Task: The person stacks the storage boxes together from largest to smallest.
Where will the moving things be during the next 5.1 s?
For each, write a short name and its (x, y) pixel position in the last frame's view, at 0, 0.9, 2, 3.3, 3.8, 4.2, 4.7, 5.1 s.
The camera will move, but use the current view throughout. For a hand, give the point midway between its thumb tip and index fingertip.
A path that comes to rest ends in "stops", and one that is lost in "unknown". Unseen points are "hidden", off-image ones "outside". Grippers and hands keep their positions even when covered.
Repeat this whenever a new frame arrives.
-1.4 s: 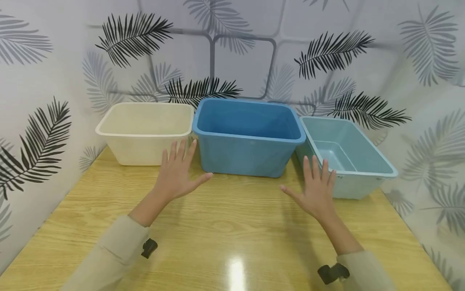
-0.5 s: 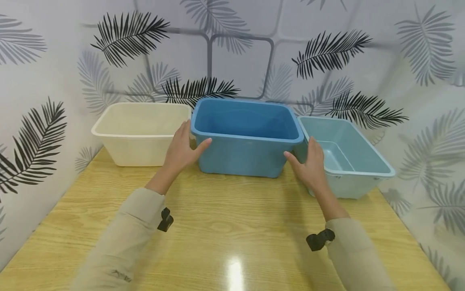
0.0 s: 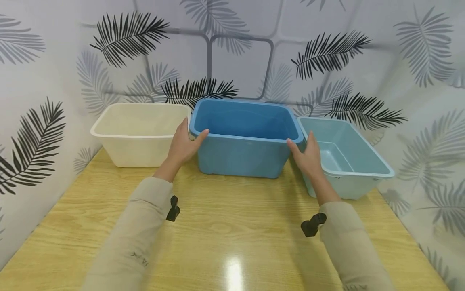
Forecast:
dark blue storage box: (245, 138) (245, 139) (244, 139) (244, 142) (243, 144) (243, 145) stops
left hand: (201, 125) (205, 127) (199, 128) (200, 132) (198, 133) (197, 135) stops
right hand: (297, 136) (295, 133) (293, 135) (293, 140) (294, 142) (294, 143) stops

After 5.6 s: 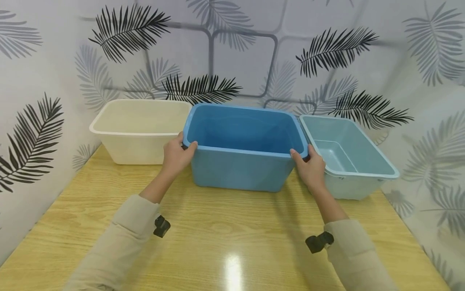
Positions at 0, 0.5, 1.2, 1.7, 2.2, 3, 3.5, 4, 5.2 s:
dark blue storage box: (243, 148) (242, 149) (240, 152) (240, 153) (239, 154) (238, 157) (237, 157) stops
left hand: (197, 137) (195, 139) (191, 141) (189, 143) (187, 144) (186, 146) stops
right hand: (296, 146) (293, 149) (296, 152) (296, 154) (295, 155) (297, 158) (297, 160) (297, 161) (296, 163)

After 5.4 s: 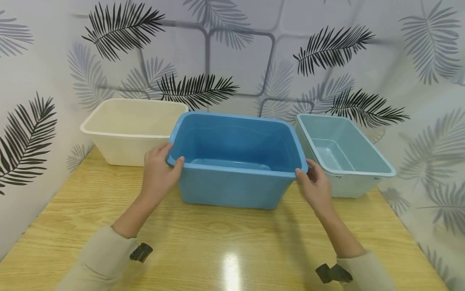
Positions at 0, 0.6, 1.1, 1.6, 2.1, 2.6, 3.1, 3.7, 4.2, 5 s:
left hand: (183, 151) (193, 154) (225, 159) (264, 167) (301, 183) (316, 191) (315, 185) (316, 180) stops
right hand: (297, 163) (302, 166) (317, 171) (327, 175) (332, 177) (335, 178) (334, 176) (327, 174) (325, 175) (330, 183)

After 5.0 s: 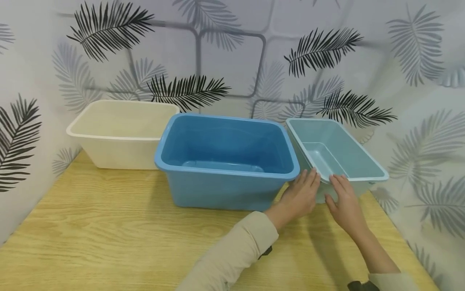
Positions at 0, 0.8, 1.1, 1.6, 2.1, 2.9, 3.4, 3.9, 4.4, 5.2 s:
pale blue storage box: (333, 160) (333, 160) (333, 160) (333, 160) (333, 160) (333, 160) (333, 160) (333, 160) (333, 160) (340, 172)
left hand: (311, 182) (317, 185) (318, 184) (316, 183) (312, 180) (315, 182) (319, 188) (318, 183) (310, 177) (315, 182)
right hand: (321, 183) (322, 185) (325, 187) (320, 185) (324, 188) (334, 191) (344, 199) (348, 193) (334, 189) (346, 191)

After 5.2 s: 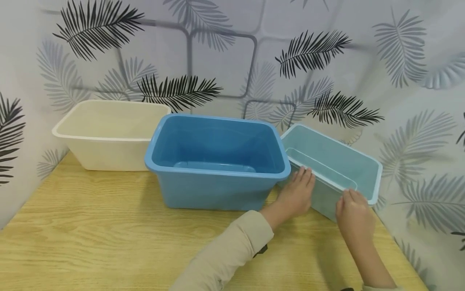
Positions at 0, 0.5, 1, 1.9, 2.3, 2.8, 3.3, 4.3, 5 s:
pale blue storage box: (326, 171) (327, 172) (328, 173) (330, 174) (330, 174) (327, 172) (329, 172) (343, 182) (367, 175)
left hand: (306, 182) (307, 178) (304, 177) (309, 185) (311, 188) (307, 177) (298, 177) (304, 183) (316, 171)
right hand: (336, 190) (342, 192) (345, 191) (354, 192) (356, 191) (346, 183) (351, 194) (370, 200) (398, 193)

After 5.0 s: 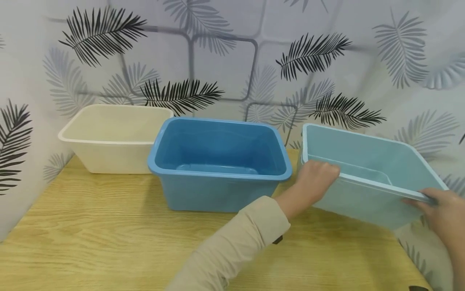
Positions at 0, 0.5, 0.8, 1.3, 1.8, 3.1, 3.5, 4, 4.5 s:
pale blue storage box: (369, 176) (377, 168) (382, 161) (387, 151) (381, 145) (336, 133) (324, 129) (304, 128) (287, 125)
left hand: (319, 173) (324, 161) (324, 155) (325, 141) (322, 135) (284, 130) (275, 127) (259, 127) (244, 126)

